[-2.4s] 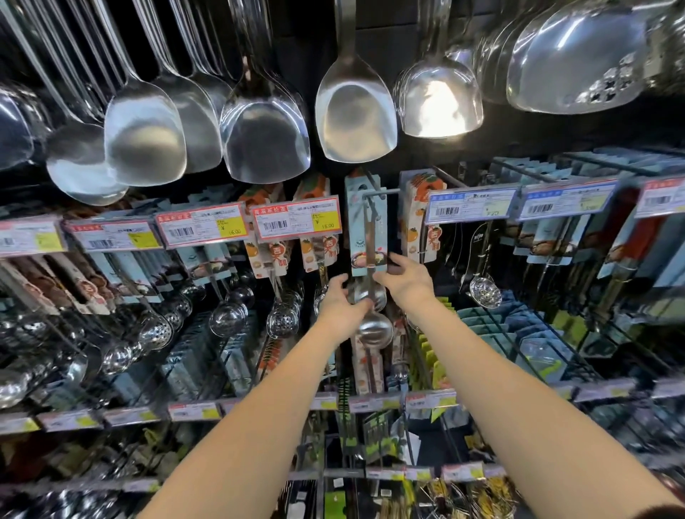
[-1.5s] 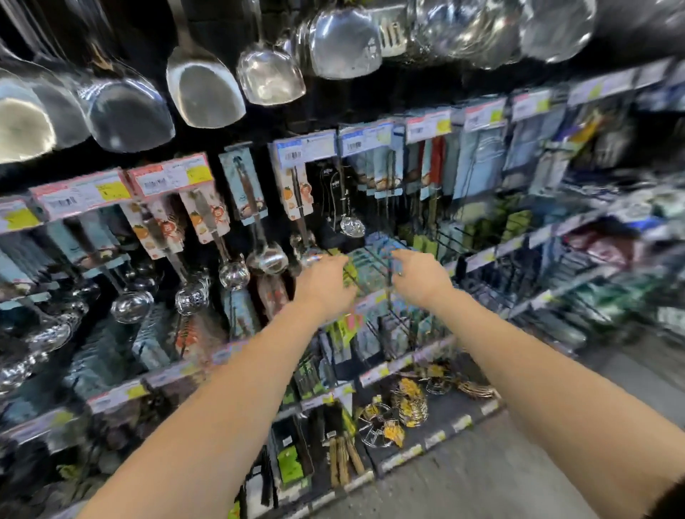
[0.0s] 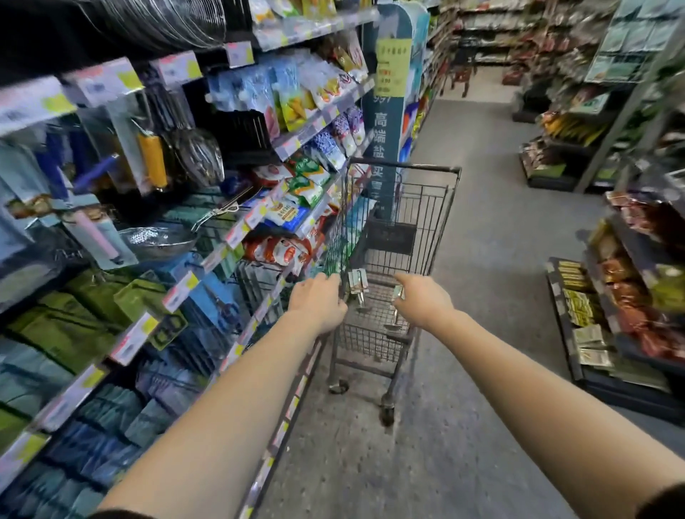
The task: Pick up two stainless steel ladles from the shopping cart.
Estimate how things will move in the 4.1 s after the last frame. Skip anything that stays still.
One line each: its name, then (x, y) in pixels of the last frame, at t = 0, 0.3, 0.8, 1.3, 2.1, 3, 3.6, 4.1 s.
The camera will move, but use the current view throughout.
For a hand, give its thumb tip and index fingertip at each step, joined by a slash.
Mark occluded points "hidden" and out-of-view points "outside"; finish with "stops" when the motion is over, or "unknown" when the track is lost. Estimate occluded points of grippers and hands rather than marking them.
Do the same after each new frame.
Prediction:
steel ladle on light blue card: (358, 287) (358, 287) (358, 287) (358, 287) (358, 287) (362, 287) (365, 285) (374, 277)
steel ladle on light blue card: (397, 304) (397, 304) (397, 304) (397, 304) (397, 304) (394, 308) (393, 301) (390, 287)
left hand: (344, 298)/(335, 281) (342, 261)/(336, 253) (370, 255)/(364, 249) (367, 256)/(362, 254) (365, 294)/(360, 295) (367, 300)/(361, 295) (367, 294)/(363, 294) (374, 285)/(372, 286)
right hand: (397, 299)/(391, 273) (396, 270)/(391, 255) (408, 258)/(406, 254) (402, 263)/(401, 264) (398, 298)/(395, 294) (391, 307)/(396, 305) (390, 303)/(390, 298) (387, 287)/(387, 284)

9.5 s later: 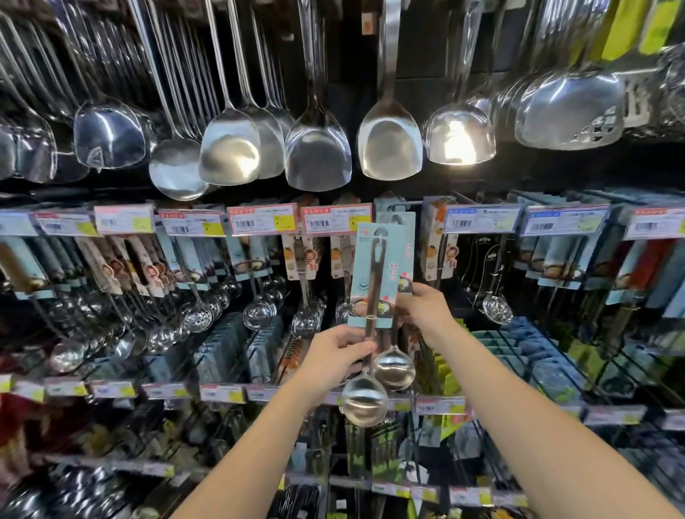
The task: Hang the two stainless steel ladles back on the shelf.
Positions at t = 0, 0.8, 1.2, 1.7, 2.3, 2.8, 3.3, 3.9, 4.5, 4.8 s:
steel ladle on light blue card: (371, 321) (394, 323) (401, 325) (399, 311) (400, 289) (389, 275) (394, 269) (394, 269) hidden hidden
steel ladle on light blue card: (396, 302) (395, 259) (395, 259) hidden hidden hidden hidden hidden hidden hidden
left hand: (374, 343)/(374, 337) (395, 343)/(398, 339) (402, 346)/(403, 341) (400, 332)/(400, 324) (403, 311)/(397, 309) (393, 312)/(382, 304) (407, 345)/(408, 345) outside outside outside
right hand: (388, 299)/(385, 294) (422, 285)/(411, 280) (401, 299)/(398, 282) (400, 284)/(399, 277) (391, 278)/(398, 282) (384, 292)/(391, 286) (453, 331)/(461, 312) outside unknown

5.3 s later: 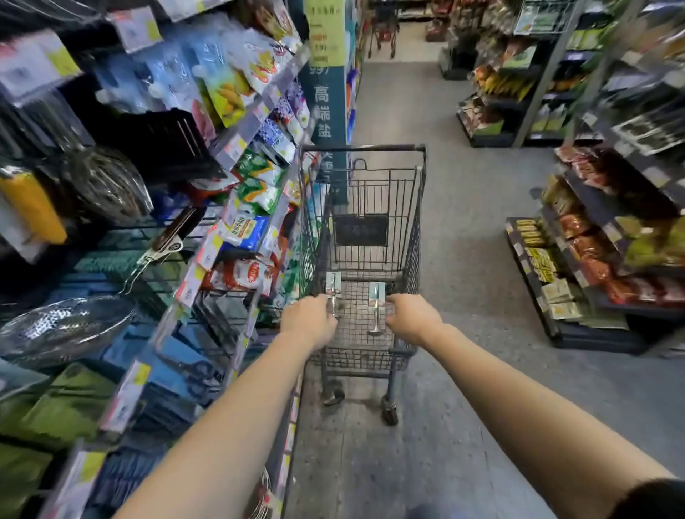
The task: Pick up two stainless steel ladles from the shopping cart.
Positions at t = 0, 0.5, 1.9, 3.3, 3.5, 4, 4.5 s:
steel ladle on light blue card: (333, 293) (333, 293) (333, 293) (343, 280) (347, 262) (331, 214) (252, 236)
steel ladle on light blue card: (377, 307) (377, 307) (377, 307) (373, 286) (376, 265) (368, 209) (297, 203)
left hand: (330, 312)/(322, 304) (342, 274)/(334, 273) (330, 307)/(325, 308) (347, 292)/(348, 293) (350, 274)/(353, 276) (342, 230)/(343, 227) (272, 255)/(271, 253)
right hand: (392, 317)/(387, 298) (389, 281)/(384, 274) (373, 305)/(381, 307) (372, 290)/(371, 288) (375, 270)/(374, 265) (368, 217)/(362, 211) (299, 210)/(289, 205)

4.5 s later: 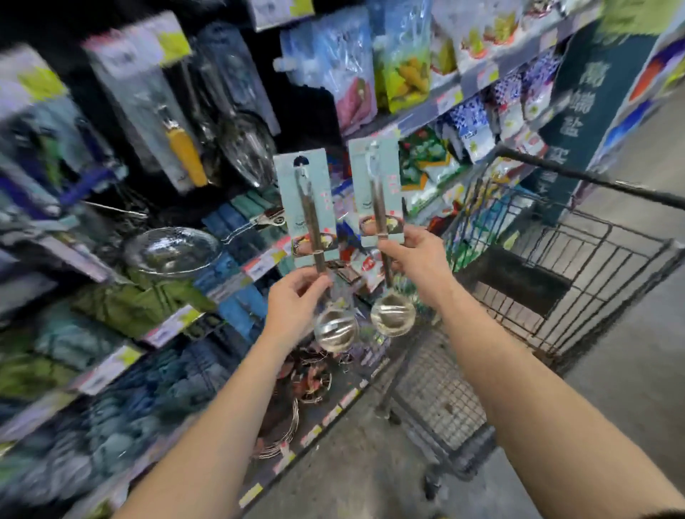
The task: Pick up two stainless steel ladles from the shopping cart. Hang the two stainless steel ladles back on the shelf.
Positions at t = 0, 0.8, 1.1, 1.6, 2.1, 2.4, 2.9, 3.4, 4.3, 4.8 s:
steel ladle on light blue card: (318, 251) outside hidden hidden hidden hidden hidden hidden outside outside
steel ladle on light blue card: (383, 238) outside hidden hidden hidden hidden hidden hidden hidden hidden
left hand: (325, 281)/(325, 278) outside unknown
right hand: (382, 246)/(374, 236) outside outside outside outside outside outside outside outside outside

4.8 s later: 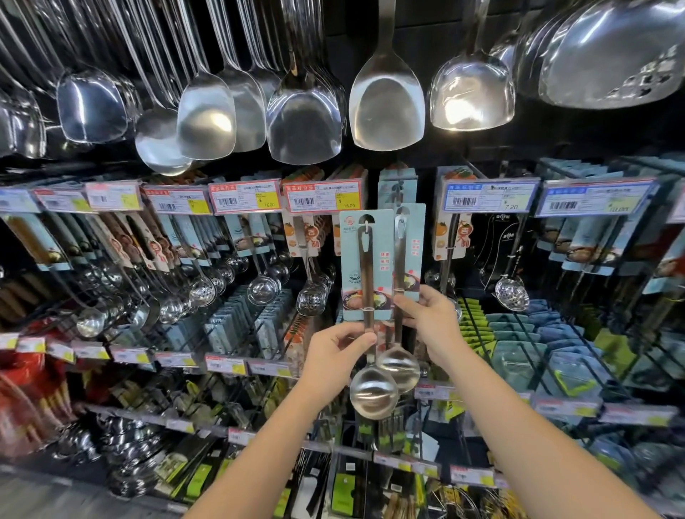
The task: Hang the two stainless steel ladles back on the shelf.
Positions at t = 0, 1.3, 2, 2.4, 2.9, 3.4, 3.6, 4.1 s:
steel ladle on light blue card: (368, 312) (365, 318) (368, 318) (380, 306) (396, 308) (394, 298) (395, 288) (395, 262)
steel ladle on light blue card: (399, 296) (401, 299) (407, 258) (421, 234) (421, 234) hidden hidden hidden
left hand: (372, 336)/(376, 333) (367, 340)/(371, 332) (370, 340)/(374, 333) (384, 327)/(389, 322) (394, 330)/(401, 329) (395, 317)/(394, 317) (395, 308)/(394, 309) (391, 286)/(390, 281)
right hand: (397, 299)/(392, 289) (394, 299)/(390, 288) (394, 267)/(393, 266) (413, 276)/(413, 276) (399, 285)/(403, 267) (398, 267)/(400, 257) (399, 258)/(400, 256) (397, 239)/(408, 240)

